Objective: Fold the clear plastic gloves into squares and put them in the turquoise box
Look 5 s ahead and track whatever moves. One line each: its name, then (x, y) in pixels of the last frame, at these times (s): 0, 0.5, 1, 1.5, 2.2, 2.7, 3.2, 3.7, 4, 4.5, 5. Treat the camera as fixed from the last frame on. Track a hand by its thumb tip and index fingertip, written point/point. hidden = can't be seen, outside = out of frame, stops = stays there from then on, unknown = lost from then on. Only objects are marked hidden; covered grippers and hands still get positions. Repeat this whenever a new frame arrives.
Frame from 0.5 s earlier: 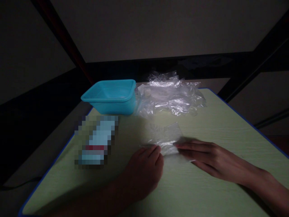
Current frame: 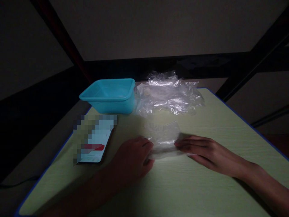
clear plastic glove: (164, 140) (163, 137) (162, 131) stops
left hand: (149, 157)/(152, 152) (145, 156)/(152, 137) (144, 142)/(147, 132) (142, 142)/(145, 133) (140, 140)/(142, 133) (141, 139)/(143, 131) (142, 139)/(143, 130) (142, 138)/(143, 131) (142, 138)/(144, 132) (150, 133)/(151, 128) (172, 157)/(169, 132)
right hand: (187, 155)/(178, 154) (180, 138)/(186, 147) (172, 129)/(181, 135) (173, 127)/(179, 133) (173, 127)/(179, 134) (175, 128)/(175, 116) (174, 126)/(176, 117) (175, 126)/(176, 117) (175, 125)/(175, 116) (175, 123)/(175, 114) (176, 121)/(177, 114)

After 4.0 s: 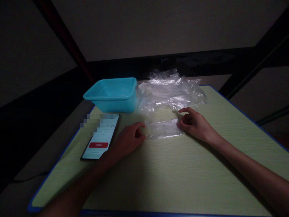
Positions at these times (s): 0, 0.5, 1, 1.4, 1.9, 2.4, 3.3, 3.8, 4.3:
left hand: (145, 136)/(146, 130) (152, 131)/(154, 126) (174, 154)/(171, 130) (174, 154)/(172, 130) (174, 155)/(172, 131) (174, 154)/(171, 131) (173, 155)/(171, 131) (167, 144)/(161, 126) (167, 141)/(158, 122)
right hand: (178, 123)/(178, 114) (177, 121)/(178, 112) (178, 119)/(179, 112) (182, 114)/(184, 113) (179, 115)/(180, 114) (181, 119)/(174, 119) (175, 148)/(168, 125) (174, 147)/(169, 125) (165, 142)/(162, 117)

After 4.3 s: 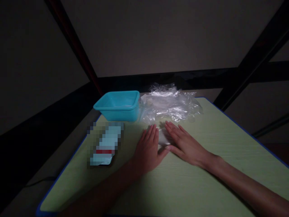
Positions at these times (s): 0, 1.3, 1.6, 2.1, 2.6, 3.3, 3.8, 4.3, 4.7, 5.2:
clear plastic glove: (163, 136) (164, 137) (163, 137) (163, 136) (168, 143) (168, 148) (168, 147) (167, 147) (168, 147) (168, 145)
left hand: (167, 148)/(159, 130) (169, 151)/(157, 131) (162, 149)/(152, 130) (159, 146)/(150, 128) (153, 142)/(148, 127) (160, 156)/(162, 140) (157, 151)/(163, 142) (160, 156)/(163, 157) (160, 160)/(164, 158) (162, 155)/(164, 157)
right hand: (165, 149)/(163, 126) (170, 147)/(167, 128) (169, 147)/(168, 129) (170, 144)/(169, 128) (180, 138)/(177, 145) (175, 163)/(164, 148) (178, 170)/(171, 160) (178, 164)/(179, 168) (178, 163)/(179, 167) (181, 160)/(177, 163)

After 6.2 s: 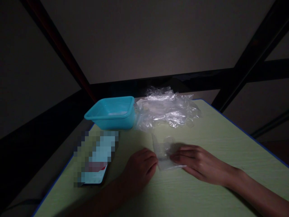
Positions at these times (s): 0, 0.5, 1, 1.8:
clear plastic glove: (166, 155) (166, 149) (164, 147) (164, 146)
left hand: (155, 161)/(159, 166) (153, 160)/(157, 165) (154, 157)/(155, 148) (153, 155)/(152, 143)
right hand: (178, 165)/(170, 164) (174, 155)/(175, 161) (170, 145)/(177, 152) (169, 143)/(172, 149)

